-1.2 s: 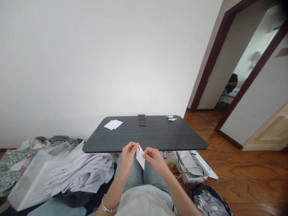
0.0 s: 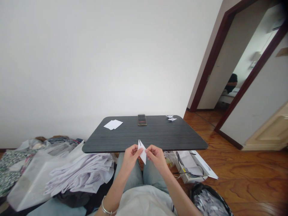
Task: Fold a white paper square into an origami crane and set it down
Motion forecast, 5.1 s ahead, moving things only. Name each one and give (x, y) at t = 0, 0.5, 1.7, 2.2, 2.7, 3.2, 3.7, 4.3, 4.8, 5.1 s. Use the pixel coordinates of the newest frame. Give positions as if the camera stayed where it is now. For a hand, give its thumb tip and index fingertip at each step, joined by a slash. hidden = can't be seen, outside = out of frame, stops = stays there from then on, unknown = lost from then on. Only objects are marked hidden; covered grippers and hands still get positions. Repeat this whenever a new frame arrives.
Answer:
left hand: (144, 148)/(143, 151) (142, 147)/(140, 152) (143, 147)/(140, 149) (141, 147)/(134, 138) (144, 149)/(142, 154) (144, 150)/(143, 150) (145, 152)/(143, 152) stops
right hand: (145, 149)/(148, 155) (145, 152)/(145, 150) (147, 149)/(147, 151) (145, 150)/(147, 151) (146, 150)/(147, 151) (147, 149)/(147, 149) (148, 150)/(147, 149) (150, 149)/(147, 149) (152, 146)/(149, 147) (148, 147)/(147, 153)

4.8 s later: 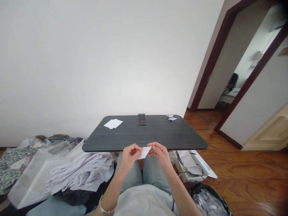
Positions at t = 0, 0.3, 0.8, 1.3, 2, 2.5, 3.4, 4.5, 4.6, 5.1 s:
right hand: (152, 146)/(148, 146) (148, 147)/(147, 153) (149, 147)/(146, 152) (148, 148)/(146, 153) (149, 147)/(147, 152) (149, 147)/(148, 152) (148, 148)/(147, 154) (146, 149)/(146, 154) (146, 148)/(146, 154) (149, 149)/(147, 148)

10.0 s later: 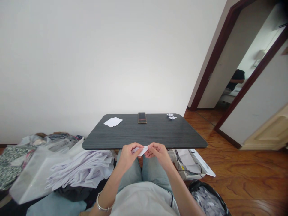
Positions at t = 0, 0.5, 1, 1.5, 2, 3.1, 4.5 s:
left hand: (143, 149)/(144, 149) (143, 149)/(146, 148) (143, 149)/(144, 144) (142, 149)/(144, 143) (142, 148)/(145, 147) (144, 149)/(142, 150) (140, 149)/(140, 156)

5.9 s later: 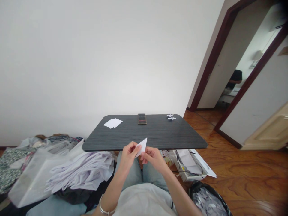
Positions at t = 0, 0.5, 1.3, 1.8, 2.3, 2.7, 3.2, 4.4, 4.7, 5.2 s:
partly folded white origami paper: (141, 148) (144, 149) (144, 147) (145, 150) (146, 152) (146, 152) (146, 152) (147, 150) stops
left hand: (142, 146)/(138, 152) (144, 148)/(142, 148) (143, 147)/(141, 146) (143, 149)/(144, 147) (144, 151)/(146, 150) (143, 150)/(146, 148) (142, 151)/(146, 151) (141, 150)/(141, 152) (141, 150)/(142, 153) (141, 150)/(142, 148)
right hand: (141, 153)/(142, 158) (146, 148)/(149, 154) (146, 148)/(147, 146) (146, 149)/(148, 151) (145, 151)/(148, 152) (148, 150)/(150, 152) (149, 151)/(150, 152) (152, 147)/(150, 148) (147, 148)/(148, 150) (148, 150)/(148, 149)

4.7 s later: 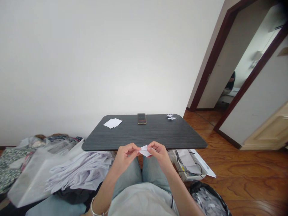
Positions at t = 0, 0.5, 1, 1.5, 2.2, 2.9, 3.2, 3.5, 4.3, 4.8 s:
left hand: (140, 151)/(141, 153) (140, 151)/(141, 148) (141, 147)/(140, 149) (143, 149)/(139, 150) (142, 148)/(138, 150) (141, 148)/(139, 150) (141, 147)/(140, 150) (138, 145)/(141, 148) (138, 149)/(138, 150) (137, 147)/(138, 150)

